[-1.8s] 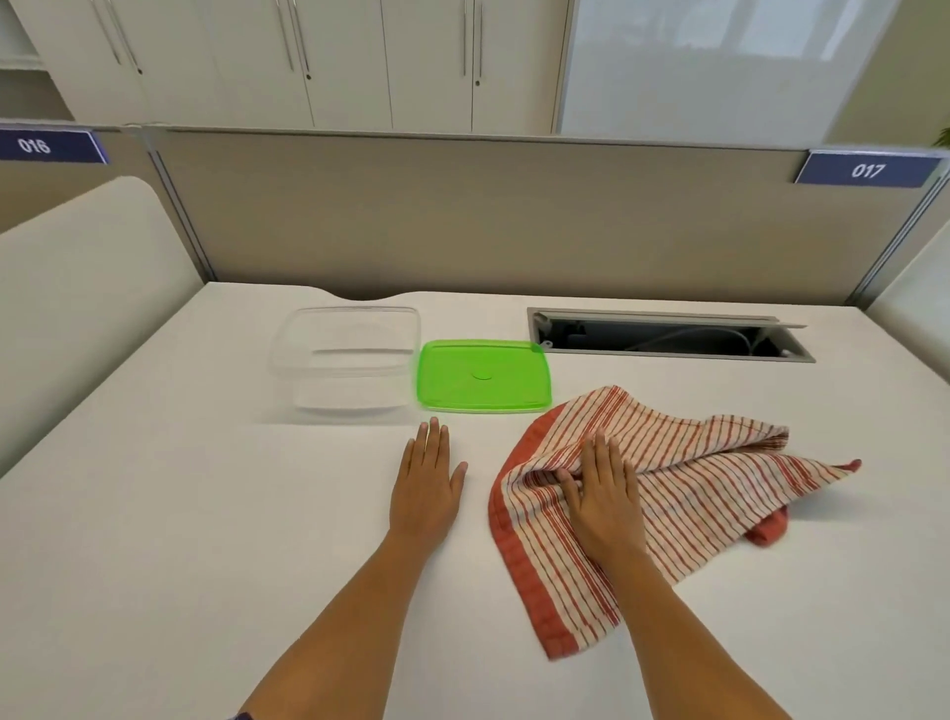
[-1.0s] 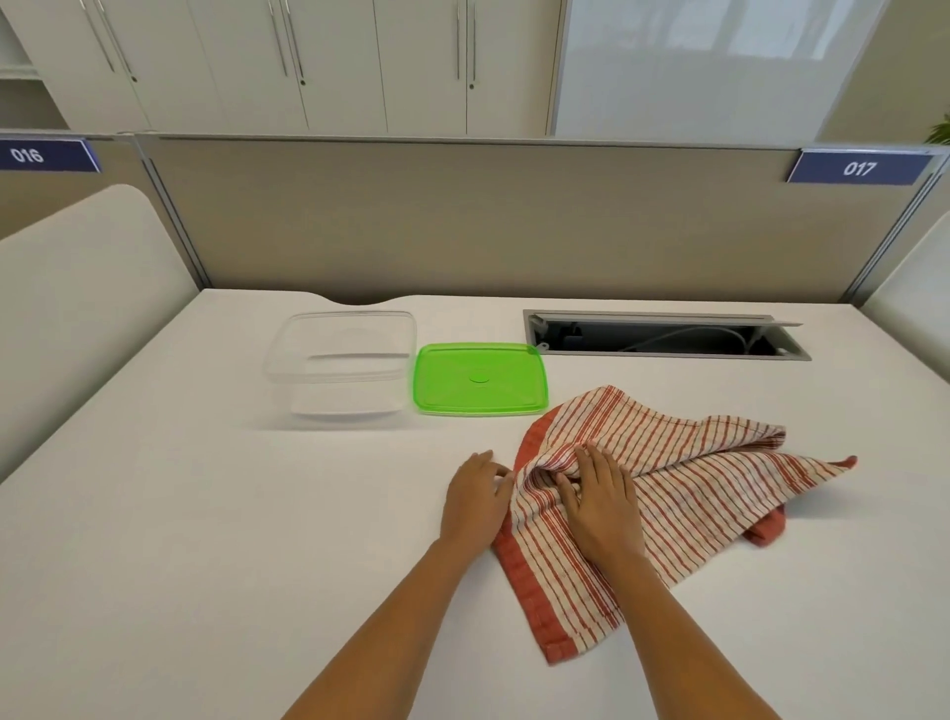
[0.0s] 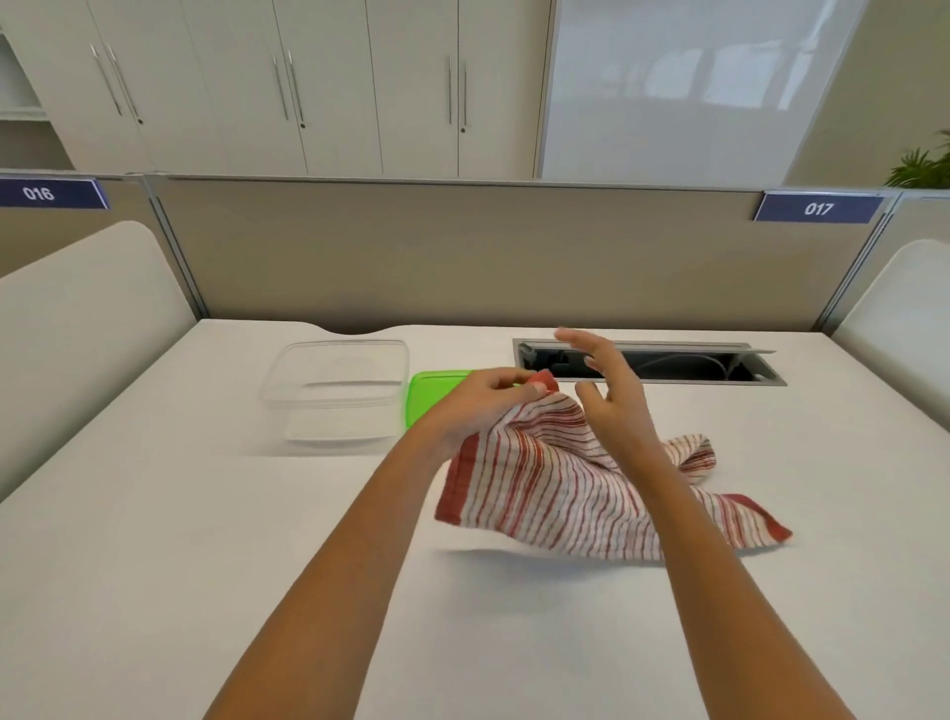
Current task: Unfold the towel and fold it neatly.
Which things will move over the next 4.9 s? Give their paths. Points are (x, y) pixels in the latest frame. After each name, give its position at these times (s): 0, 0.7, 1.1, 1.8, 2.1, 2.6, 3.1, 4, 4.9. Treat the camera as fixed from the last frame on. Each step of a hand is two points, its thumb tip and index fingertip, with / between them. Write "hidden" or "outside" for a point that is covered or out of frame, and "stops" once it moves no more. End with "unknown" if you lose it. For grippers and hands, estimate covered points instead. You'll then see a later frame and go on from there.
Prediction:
red and white striped towel: (572, 487) (539, 417) (481, 409) (476, 430) (492, 443) (489, 438) (490, 442) (490, 442) (538, 398)
left hand: (549, 384)/(554, 384) (404, 344)/(407, 336) (285, 280)/(281, 273) (428, 270)/(430, 262) (475, 267)/(484, 262) (476, 266)/(490, 268) (477, 260)/(497, 262) (466, 246)/(491, 248) (487, 302)/(470, 257)
right hand: (574, 385)/(552, 336) (636, 287)/(648, 283) (689, 301)/(696, 287) (577, 267)/(591, 248) (506, 255)/(481, 242) (502, 258)/(497, 235) (503, 252)/(487, 229) (497, 245)/(497, 228) (567, 139)/(557, 135)

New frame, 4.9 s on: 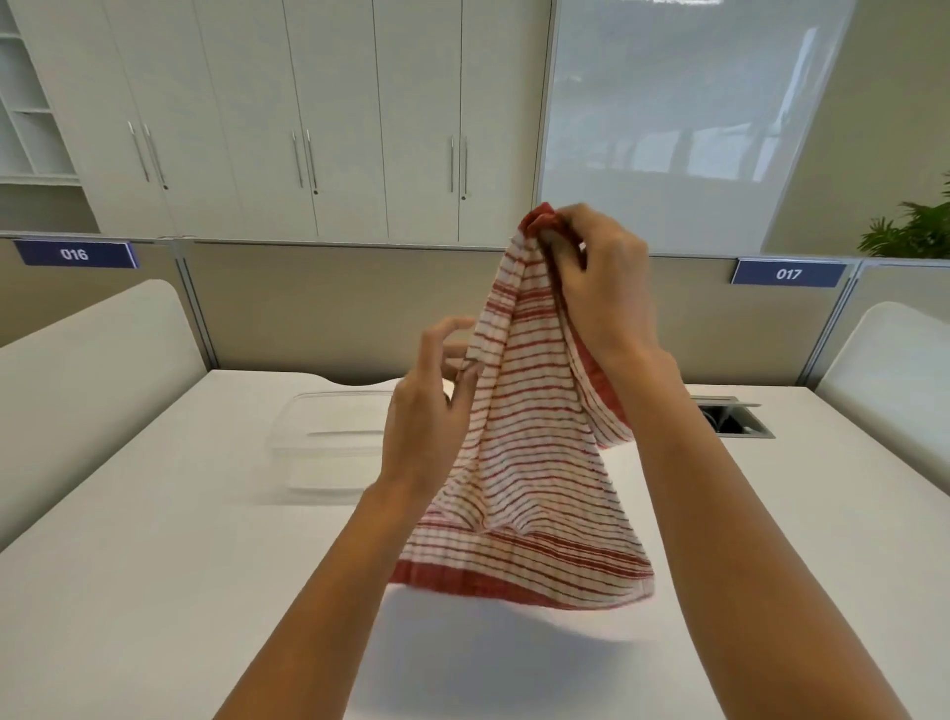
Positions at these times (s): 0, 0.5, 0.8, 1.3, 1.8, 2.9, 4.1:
red and white striped towel: (531, 445) (556, 377) (559, 356) (504, 423) (509, 536) (507, 577) (459, 576)
left hand: (486, 359)/(472, 321) (566, 454)/(552, 443) (494, 463)/(488, 470) (310, 392)/(313, 386) (335, 446)/(344, 443) (348, 524)/(350, 521) (464, 479)/(473, 488)
right hand: (553, 227)/(545, 222) (559, 150)/(556, 147) (628, 143)/(622, 138) (701, 284)/(697, 283) (682, 405)/(676, 403) (672, 544)/(671, 550) (481, 491)/(473, 494)

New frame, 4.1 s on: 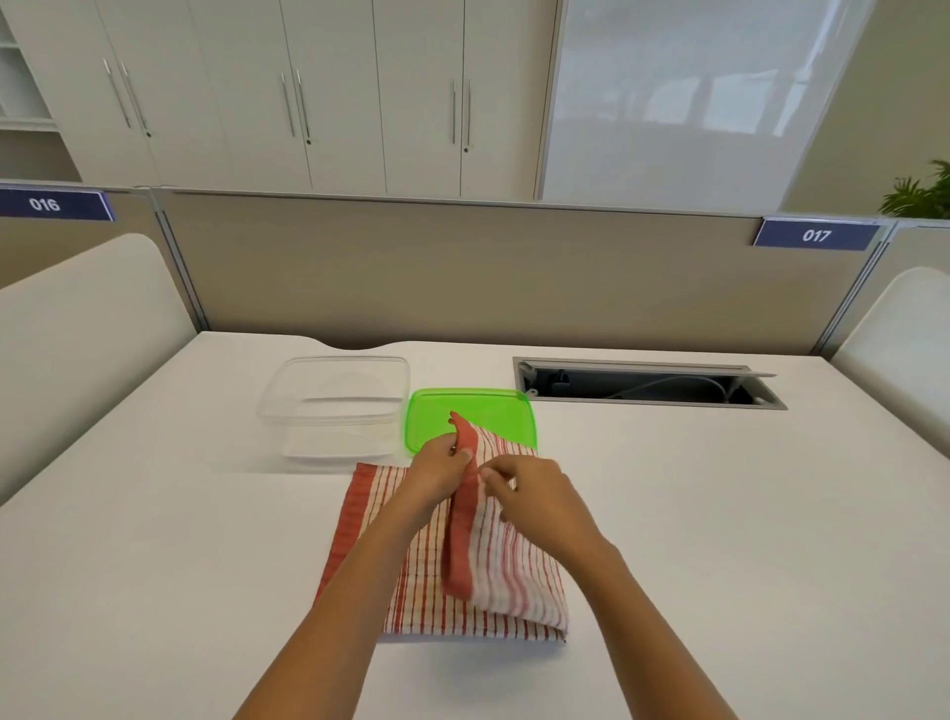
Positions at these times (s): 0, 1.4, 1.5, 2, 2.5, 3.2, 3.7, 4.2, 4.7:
red and white striped towel: (460, 552) (424, 551) (426, 551) (427, 550) (457, 569) (481, 573) (483, 551) (479, 548) (473, 577)
left hand: (466, 452)/(475, 462) (369, 510)/(371, 501) (360, 505)/(359, 491) (345, 520)/(330, 505) (388, 584)/(358, 550) (400, 536)/(388, 515) (456, 466)/(460, 429) (426, 462)/(429, 452) (388, 524)/(407, 515)
right hand: (484, 467)/(475, 469) (494, 539)/(500, 508) (494, 537)/(499, 510) (498, 538)/(511, 503) (531, 513)/(532, 499) (547, 502)/(545, 492) (510, 457)/(498, 449) (564, 475)/(557, 470) (570, 548)/(555, 536)

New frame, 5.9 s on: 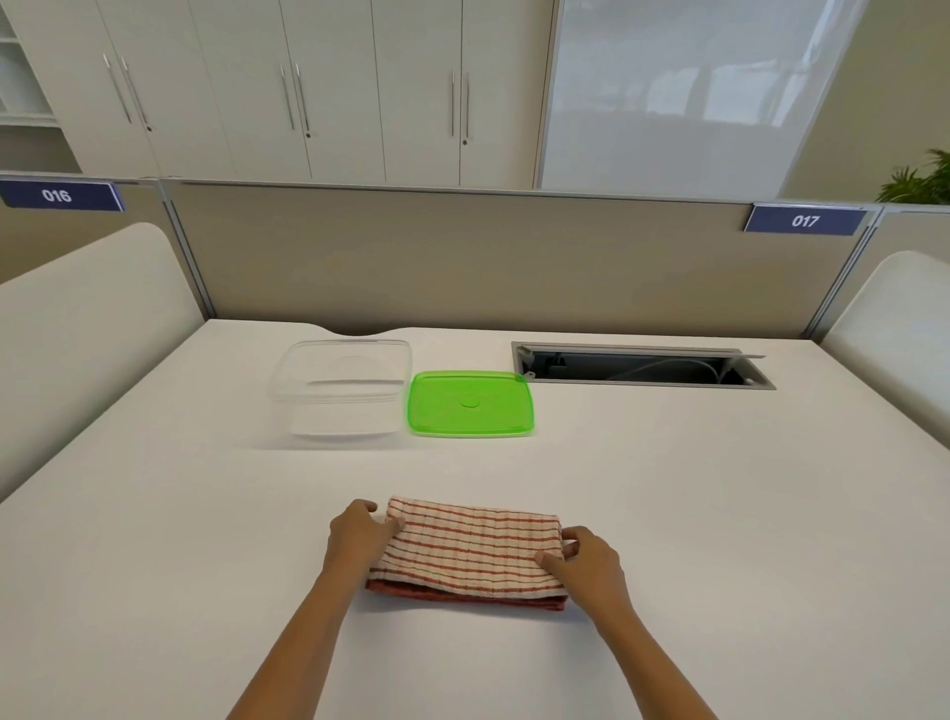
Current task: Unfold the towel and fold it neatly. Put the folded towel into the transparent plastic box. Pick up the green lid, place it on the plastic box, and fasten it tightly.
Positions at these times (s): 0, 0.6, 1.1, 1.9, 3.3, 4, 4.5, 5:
red and white striped towel: (469, 552) (480, 530) (485, 487) (427, 382) (344, 348) (352, 346) (333, 336) (333, 336)
green plastic lid: (471, 404) (471, 404) (471, 404) (471, 404) (471, 404) (467, 397) (471, 400) (462, 343)
left hand: (399, 518)/(369, 507) (410, 507)/(399, 502) (406, 460)/(402, 458) (360, 378)/(342, 357) (320, 362)/(314, 369) (336, 375)/(334, 369) (349, 392)/(351, 381) (381, 358)/(378, 343)
right hand: (538, 550)/(557, 532) (548, 526)/(551, 515) (553, 490)/(557, 473) (495, 400)/(504, 384) (375, 368)/(390, 377) (471, 415)/(470, 402) (504, 429)/(492, 426) (485, 339)/(489, 325)

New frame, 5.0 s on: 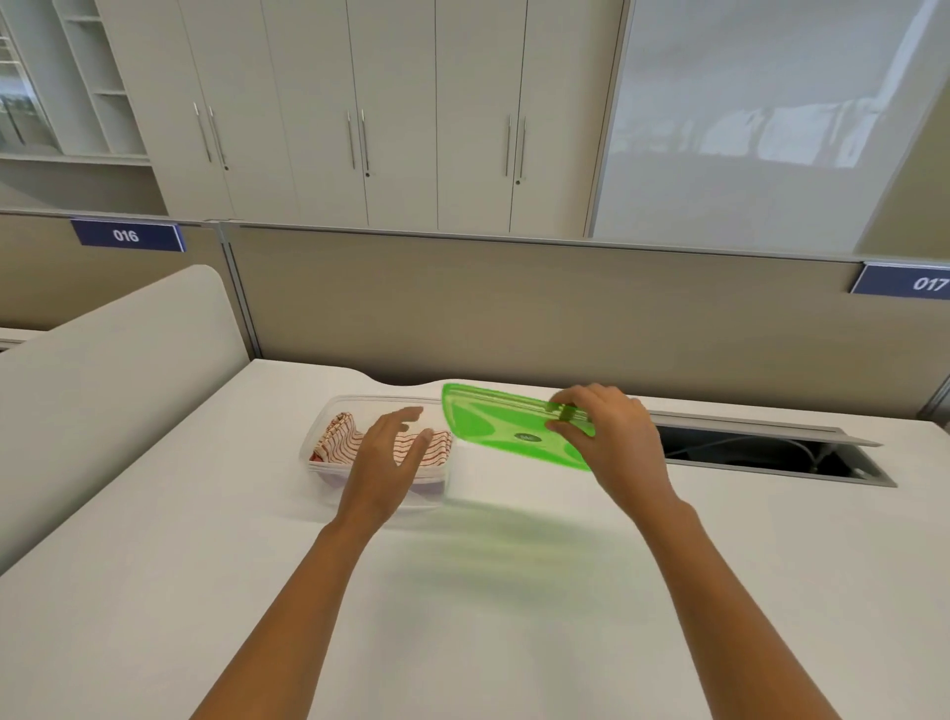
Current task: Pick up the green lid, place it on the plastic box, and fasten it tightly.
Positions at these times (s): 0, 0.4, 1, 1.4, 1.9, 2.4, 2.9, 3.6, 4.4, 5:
green plastic lid: (522, 428) (488, 451) (414, 417) (389, 412) (380, 416) (381, 416) (380, 418) (381, 423) stops
left hand: (426, 434)/(423, 414) (411, 392)/(416, 406) (342, 409)/(345, 396) (321, 416)/(322, 412) (311, 418)/(311, 419) (316, 412)/(309, 418) (320, 415)/(305, 422) (324, 422)/(303, 436) (322, 421)/(306, 435) (314, 414)/(312, 425)
right hand: (551, 424)/(555, 408) (528, 388)/(536, 359) (488, 445)/(500, 419) (451, 447)/(462, 429) (441, 441)/(456, 426) (447, 434)/(458, 426) (446, 432)/(456, 426) (446, 436)/(454, 428) (453, 404)/(453, 426) (458, 407)/(459, 417)

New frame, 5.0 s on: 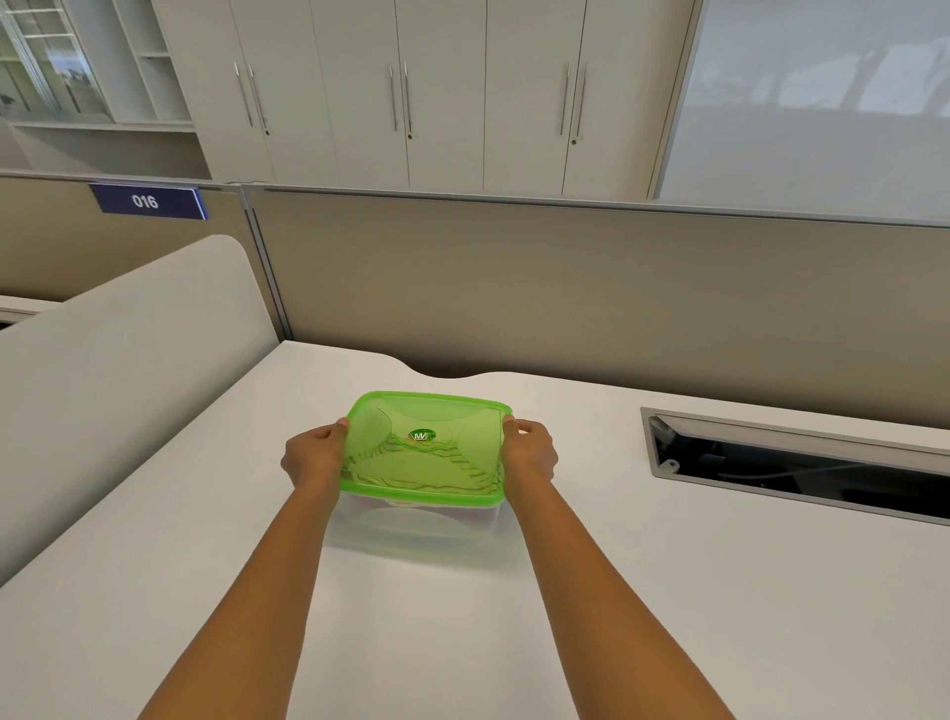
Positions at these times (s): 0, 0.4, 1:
left hand: (341, 418)/(339, 429) (330, 428)/(341, 432) (318, 474)/(331, 469)
right hand: (512, 416)/(513, 426) (509, 445)/(516, 429) (512, 510)/(513, 490)

